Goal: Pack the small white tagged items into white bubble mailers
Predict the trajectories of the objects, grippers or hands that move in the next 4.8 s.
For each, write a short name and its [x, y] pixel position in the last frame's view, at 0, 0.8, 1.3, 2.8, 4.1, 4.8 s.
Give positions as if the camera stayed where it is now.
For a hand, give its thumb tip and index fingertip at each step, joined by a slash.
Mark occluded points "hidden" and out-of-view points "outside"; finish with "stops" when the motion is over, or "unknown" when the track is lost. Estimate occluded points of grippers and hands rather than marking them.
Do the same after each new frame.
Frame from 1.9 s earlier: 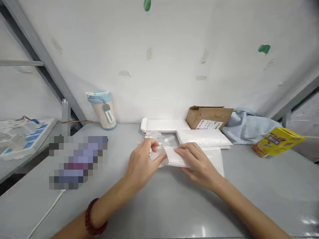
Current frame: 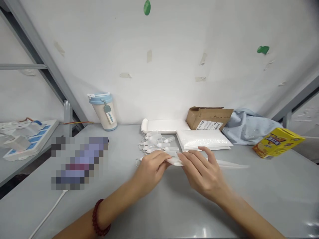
white bubble mailer: [204, 163] [226, 173] [226, 167] [233, 167] stops
white bubble mailer: [165, 125] [165, 125] [165, 125] [165, 125] [169, 120] [181, 148]
left hand: [169, 160]/[173, 164] [193, 202]/[193, 176] [200, 209]/[201, 182] [177, 160]/[179, 163] [148, 118]/[148, 122] [149, 139]/[150, 141]
right hand: [187, 162]/[178, 156] [198, 155]/[191, 160] [198, 152]/[195, 158] [199, 147]/[195, 149] [195, 141]/[192, 139] [193, 153]/[184, 154]

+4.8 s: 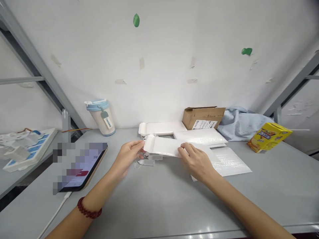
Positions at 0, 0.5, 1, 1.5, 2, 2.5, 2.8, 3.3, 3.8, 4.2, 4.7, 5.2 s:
white bubble mailer: [177, 147] [189, 163] [193, 160] [198, 161] [196, 163] [199, 160] [200, 160] [198, 163] [197, 163] [197, 162] [198, 167] [198, 168]
small white tag with ring: [146, 162] [147, 163] [147, 165] [148, 166] [155, 158] hidden hidden hidden hidden hidden hidden hidden
small white tag with ring: [156, 157] [156, 157] [156, 157] [156, 157] [155, 161] [154, 164] [156, 166] [158, 151] [157, 155] [154, 152] [164, 165] hidden
left hand: [145, 141]/[147, 143] [166, 166]/[166, 158] [156, 151]/[152, 164] [140, 166]/[143, 167] [156, 162]/[156, 158] [148, 162]/[149, 159] [151, 169]/[147, 171] [151, 153]/[151, 158] [150, 157]/[148, 163] [147, 154]/[147, 160] [162, 165]/[161, 176] [164, 167]/[166, 174]
right hand: [188, 152]/[180, 153] [172, 175]/[165, 150] [178, 164]/[168, 150] [179, 155]/[174, 144] [176, 163]/[169, 149] [178, 156]/[175, 143] [179, 155]/[175, 143] [176, 160]/[171, 147] [176, 161]/[170, 148] [177, 161]/[171, 148] [174, 170]/[164, 157] [175, 169]/[165, 156]

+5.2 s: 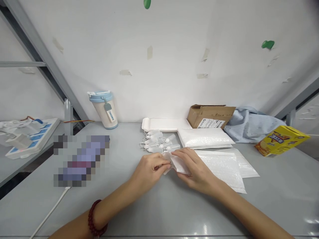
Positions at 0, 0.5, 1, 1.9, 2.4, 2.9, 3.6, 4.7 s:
white bubble mailer: [205, 169] [200, 170] [186, 160] [193, 156] [203, 144] [199, 146] [193, 154] [187, 154]
small white tag with ring: hidden hidden hidden hidden [171, 152] [167, 156] [163, 149] hidden
left hand: [169, 165]/[171, 172] [172, 168]/[167, 171] [168, 157]/[169, 156] [165, 150]/[161, 157] [161, 158]/[164, 153] [158, 162]/[159, 165] [159, 151]/[159, 153] [164, 153]/[162, 165]
right hand: [181, 168]/[171, 154] [179, 173]/[171, 157] [185, 168]/[176, 146] [189, 159]/[181, 143] [194, 147]/[191, 134] [193, 149]/[189, 137] [190, 157]/[181, 144] [189, 154]/[179, 144]

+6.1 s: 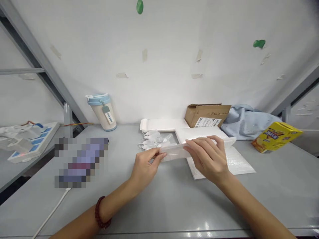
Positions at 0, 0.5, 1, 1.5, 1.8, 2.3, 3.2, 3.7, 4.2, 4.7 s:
white bubble mailer: [195, 148] [208, 133] [206, 133] stops
white bubble mailer: [163, 124] [163, 124] [163, 124] [163, 124] [165, 123] [167, 122] [178, 145] [180, 150] [193, 154] [199, 148]
left hand: [165, 153]/[166, 158] [188, 133]/[185, 138] [182, 131]/[182, 132] [163, 130]/[165, 130] [161, 129]/[163, 131] [162, 118]/[163, 120] [164, 157]/[168, 157] [155, 148]/[152, 138] [168, 158]/[164, 165] [148, 152]/[148, 153]
right hand: [189, 145]/[186, 144] [195, 138]/[197, 132] [202, 137]/[198, 135] [211, 137]/[202, 136] [214, 139]/[203, 140] [215, 140]/[204, 139] [193, 147]/[184, 151] [180, 162]/[172, 147] [178, 165]/[171, 145] [190, 152]/[182, 142]

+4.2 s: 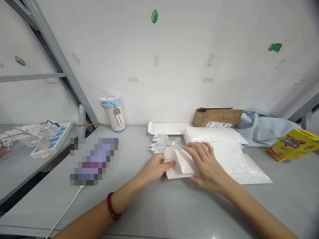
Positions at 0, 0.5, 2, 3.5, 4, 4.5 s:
white bubble mailer: [205, 160] [211, 153] [225, 150] [223, 158] [223, 157] [204, 148]
small white tag with ring: hidden [162, 154] [176, 149] hidden hidden hidden
left hand: [178, 162]/[174, 169] [156, 154]/[156, 155] [169, 151]/[166, 157] [185, 167]/[194, 171] [179, 157]/[177, 162] [176, 146]/[175, 155]
right hand: [188, 170]/[181, 149] [200, 157]/[192, 146] [206, 153]/[200, 141] [199, 173]/[184, 159] [198, 167]/[186, 151] [203, 160]/[189, 144]

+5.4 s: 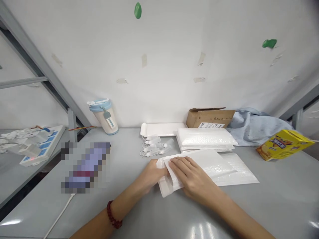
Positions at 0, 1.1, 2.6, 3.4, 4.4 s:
white bubble mailer: [193, 170] [197, 168] [205, 165] [202, 168] [200, 169]
small white tag with ring: [152, 153] [152, 156] [147, 160] [150, 160] [156, 156]
left hand: [173, 171]/[171, 171] [150, 159]/[151, 157] [170, 173]/[179, 163] [150, 157]/[154, 156] [151, 162]/[150, 168]
right hand: [184, 173]/[168, 165] [185, 175]/[169, 168] [188, 170]/[178, 173] [180, 182]/[172, 162] [190, 175]/[174, 155]

